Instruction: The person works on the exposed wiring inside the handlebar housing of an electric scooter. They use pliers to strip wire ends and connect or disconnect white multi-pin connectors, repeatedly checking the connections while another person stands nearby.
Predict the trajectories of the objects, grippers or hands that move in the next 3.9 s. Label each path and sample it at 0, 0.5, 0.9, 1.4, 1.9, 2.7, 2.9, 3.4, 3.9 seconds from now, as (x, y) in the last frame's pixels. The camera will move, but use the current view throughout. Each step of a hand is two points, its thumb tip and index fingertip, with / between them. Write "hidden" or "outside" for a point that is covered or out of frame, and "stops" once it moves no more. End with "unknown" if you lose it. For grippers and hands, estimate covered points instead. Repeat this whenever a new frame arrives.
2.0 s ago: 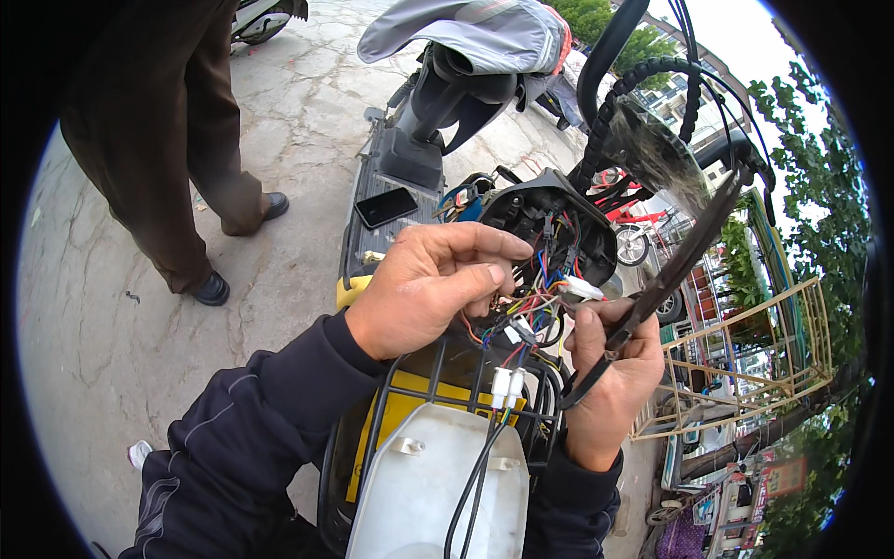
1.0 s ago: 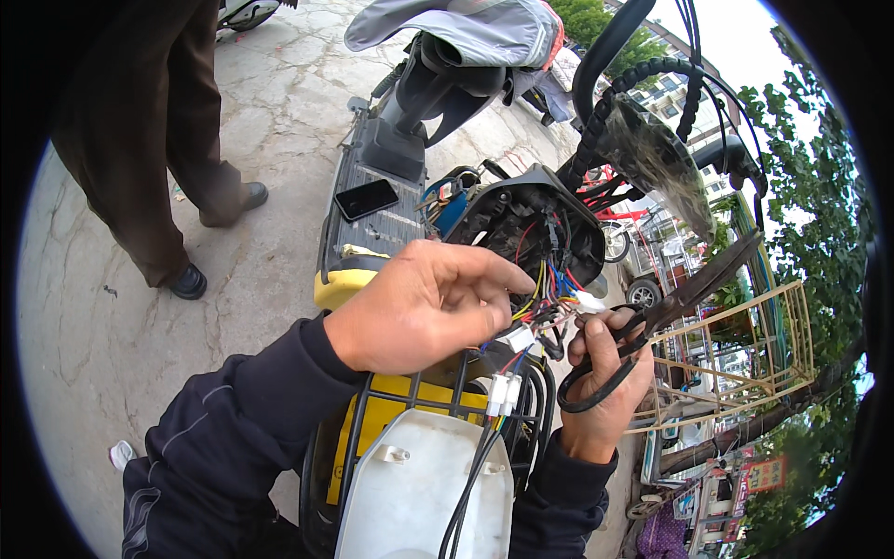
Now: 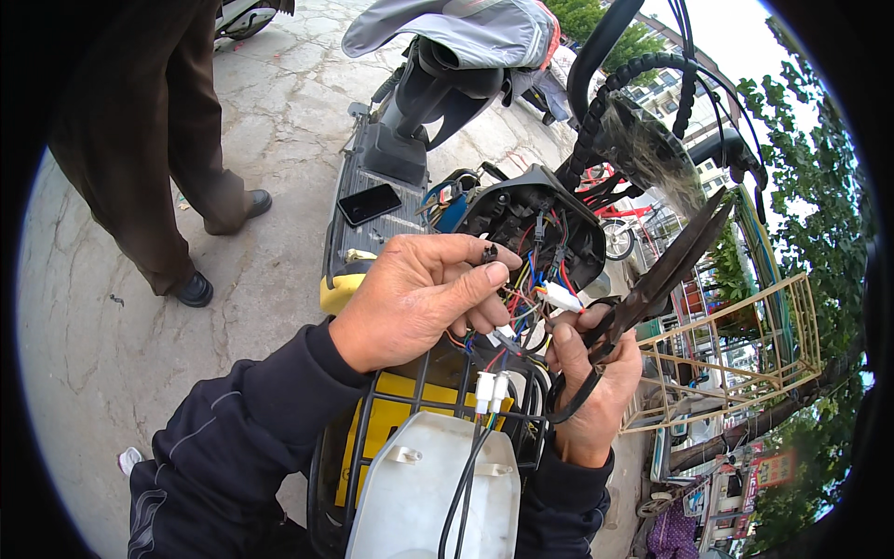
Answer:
large dark metal scissors: (637, 302) (632, 300) (637, 305) (663, 307) (657, 304) (655, 304) (652, 305) (643, 354) (593, 314)
bundle of colored wires with white connectors: (522, 310) (520, 311) (525, 308) (535, 310) (541, 307) (535, 298) stops
small black wire connector: (489, 253) (491, 248) (488, 243) (515, 286) hidden hidden hidden hidden hidden
left hand: (500, 268)/(515, 272) (491, 259)/(512, 267) (487, 256)/(511, 264) (512, 305)/(530, 286) (527, 292)/(529, 295) (515, 261)/(514, 265) (513, 263)/(513, 267) (509, 327)/(520, 259) (500, 326)/(520, 243)
right hand: (561, 328)/(583, 321) (552, 329)/(575, 320) (563, 328)/(586, 321) (586, 324)/(604, 318) (593, 321)/(606, 316) (590, 321)/(602, 311) (586, 319)/(599, 311) (558, 353)/(598, 360) (526, 323)/(564, 328)

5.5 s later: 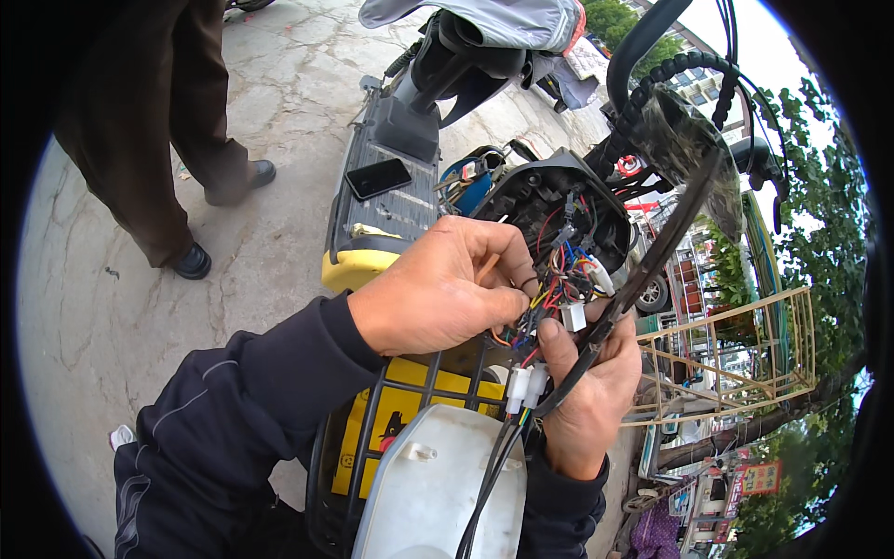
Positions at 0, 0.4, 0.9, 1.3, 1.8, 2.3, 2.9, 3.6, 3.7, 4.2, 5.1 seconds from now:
large dark metal scissors: (623, 300) (636, 300) (637, 296) (652, 294) (660, 295) (643, 296) (636, 298) (653, 288) stops
bundle of colored wires with white connectors: (553, 291) (562, 294) (562, 292) (567, 291) (573, 290) (555, 288) (552, 287) (552, 283) (551, 282) (546, 279) (543, 278)
left hand: (529, 306)/(528, 299) (550, 290)/(551, 288) (544, 275)/(553, 275) (546, 268)/(550, 269) (553, 276)/(558, 274) (536, 262)/(537, 273) (540, 327)/(544, 274) (527, 301)/(545, 264) (528, 297)/(545, 261) (523, 281)/(536, 241) (524, 238)/(525, 249)
right hand: (553, 323)/(587, 306) (566, 320)/(590, 307) (560, 324)/(584, 299) (575, 323)/(594, 309) (590, 321)/(607, 309) (581, 318)/(597, 301) (566, 325)/(596, 303) (585, 326)/(599, 304) (585, 319)/(598, 301) (582, 329)/(589, 305) (586, 328)/(600, 309)

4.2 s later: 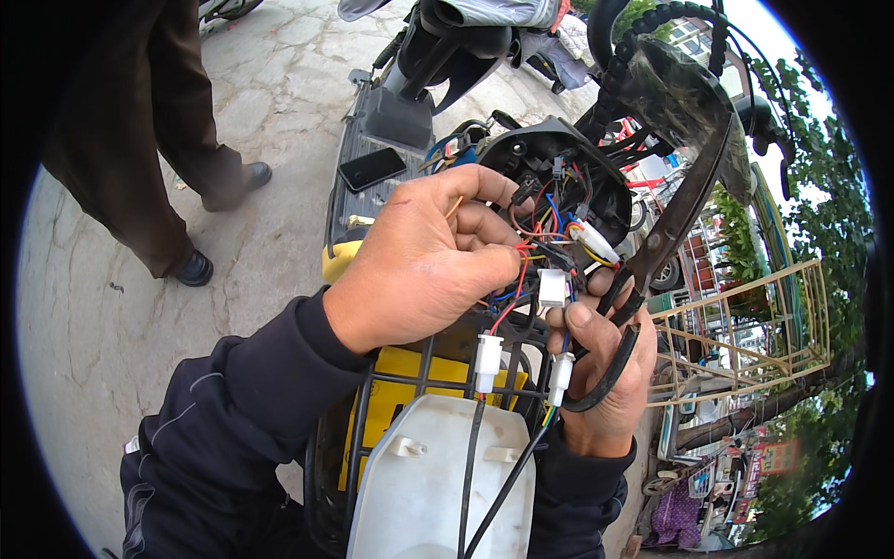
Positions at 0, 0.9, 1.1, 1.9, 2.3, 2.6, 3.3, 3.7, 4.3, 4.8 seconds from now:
large dark metal scissors: (652, 252) (654, 259) (653, 258) (674, 270) (679, 269) (643, 267) (584, 255) (609, 268) (620, 268) (635, 277)
bundle of colored wires with white connectors: (539, 254) (537, 254) (535, 253) (543, 266) (548, 268) (546, 265) (548, 269) (560, 272) stops
left hand: (514, 258)/(526, 214) (511, 210)/(515, 223) (507, 208)/(514, 221) (523, 226)/(518, 241) (524, 231)/(525, 236) (525, 240)/(520, 245) (530, 262)/(519, 267) (537, 283)/(524, 276) (534, 298)/(539, 255) (532, 282)/(539, 242)
right hand: (582, 307)/(590, 280) (588, 306)/(603, 284) (585, 310)/(599, 282) (612, 309)/(617, 278) (608, 306)/(618, 279) (580, 306)/(604, 289) (529, 289)/(580, 302) (556, 289)/(588, 293) (559, 294)/(592, 297) (573, 294)/(604, 299)

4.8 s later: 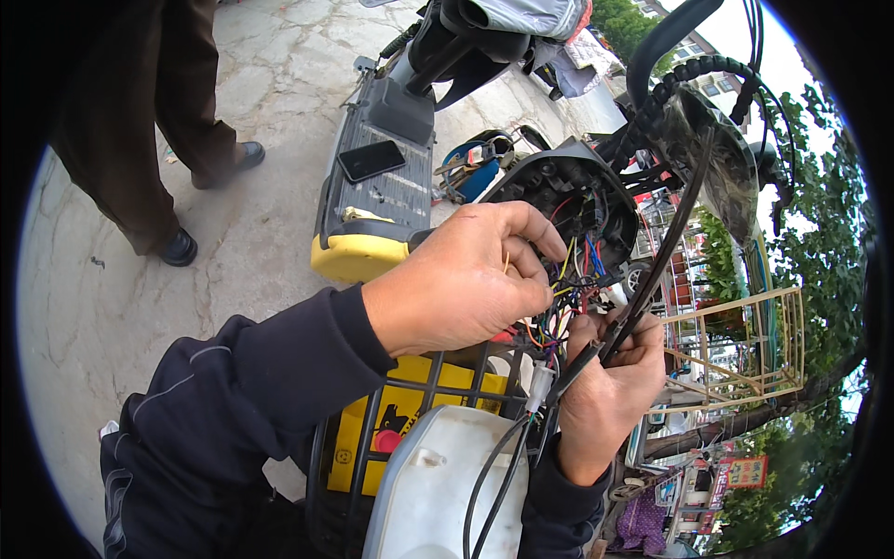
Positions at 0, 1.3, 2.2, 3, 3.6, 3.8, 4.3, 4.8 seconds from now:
large dark metal scissors: (638, 302) (642, 250) (656, 256) (636, 256) (652, 294) (652, 306) (656, 332) (646, 373)
bundle of colored wires with white connectors: (570, 291) (578, 290) (577, 293) (570, 290) (570, 305) (563, 307) (553, 303) (556, 313)
left hand: (545, 299)/(553, 260) (557, 315)/(563, 251) (557, 306)/(560, 302) (556, 310)/(556, 307) (559, 325)/(551, 327) (552, 326)/(550, 315) (508, 327)/(509, 311) (499, 325)/(501, 298)
right hand: (580, 313)/(608, 319) (596, 277)/(630, 275) (596, 271)/(636, 277) (581, 272)/(614, 273) (586, 293)/(617, 287) (581, 309)/(612, 298) (591, 333)/(620, 338) (574, 372)/(607, 368)

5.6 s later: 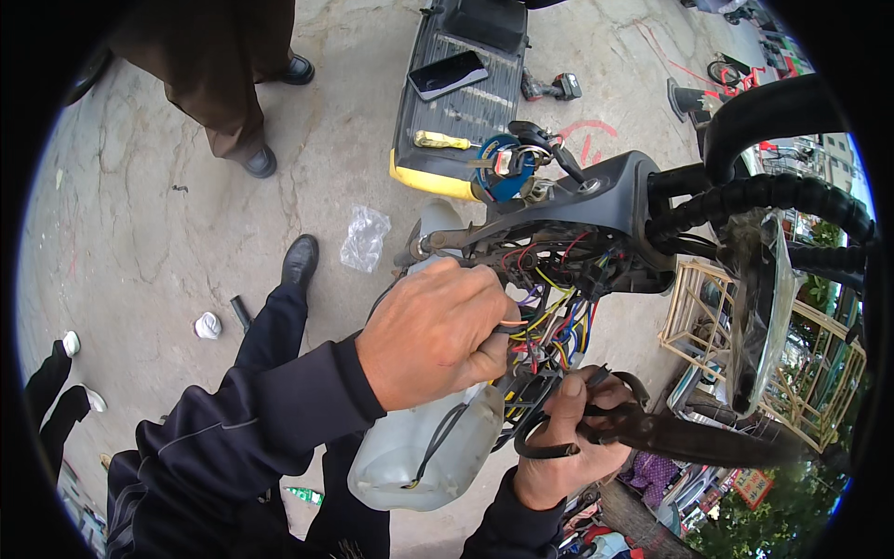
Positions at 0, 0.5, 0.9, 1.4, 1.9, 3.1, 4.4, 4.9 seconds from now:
large dark metal scissors: (629, 425) (625, 418) (643, 461) (619, 445) (561, 414) (547, 504) (542, 461) (532, 453)
bundle of colored wires with white connectors: (548, 335) (542, 344) (575, 342) (564, 344) (553, 346) (555, 348) (553, 332) (549, 345)
small black wire connector: hidden hidden hidden (550, 351) (530, 328) hidden (544, 326) (531, 332)
left hand: (489, 334)/(498, 320) (483, 361)/(496, 344) (517, 385)/(563, 373) (539, 369)/(538, 360) (506, 352)/(520, 349) (538, 353)/(552, 350) (530, 327)/(544, 332) (522, 335)/(535, 345)
right hand: (567, 378)/(595, 392) (568, 380)/(594, 389) (562, 400)/(593, 402) (538, 414)/(570, 409) (513, 416)/(552, 420) (548, 369)/(583, 386) (516, 413)/(557, 413) (509, 407)/(557, 411)

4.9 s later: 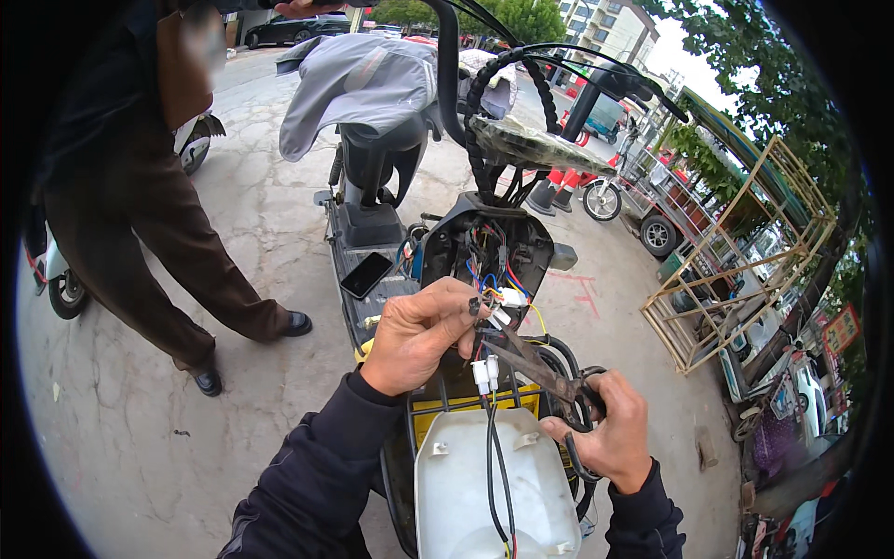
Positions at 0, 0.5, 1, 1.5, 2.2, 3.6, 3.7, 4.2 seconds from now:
large dark metal scissors: (564, 389) (566, 393) (575, 400) (574, 398) (574, 397) (523, 403) (523, 403) hidden
bundle of colored wires with white connectors: (494, 305) (477, 300) (473, 301) (476, 301) (483, 301) (497, 301) (497, 300) (491, 308)
small black wire connector: (475, 305) hidden hidden hidden (451, 290) (493, 301) (496, 302) (544, 290)
left hand: (472, 313)/(486, 313) (437, 279)/(450, 273) (434, 280)/(443, 272) (439, 283)/(448, 275) (454, 306)/(465, 299) (480, 324)/(480, 317) (485, 328)/(488, 317) (453, 329)/(452, 275)
right hand: (542, 425)/(585, 397) (546, 429)/(585, 400) (553, 435)/(595, 408) (555, 432)/(594, 408) (556, 432)/(597, 407) (568, 378)/(573, 356) (509, 344)/(513, 313) (533, 306)/(529, 299)

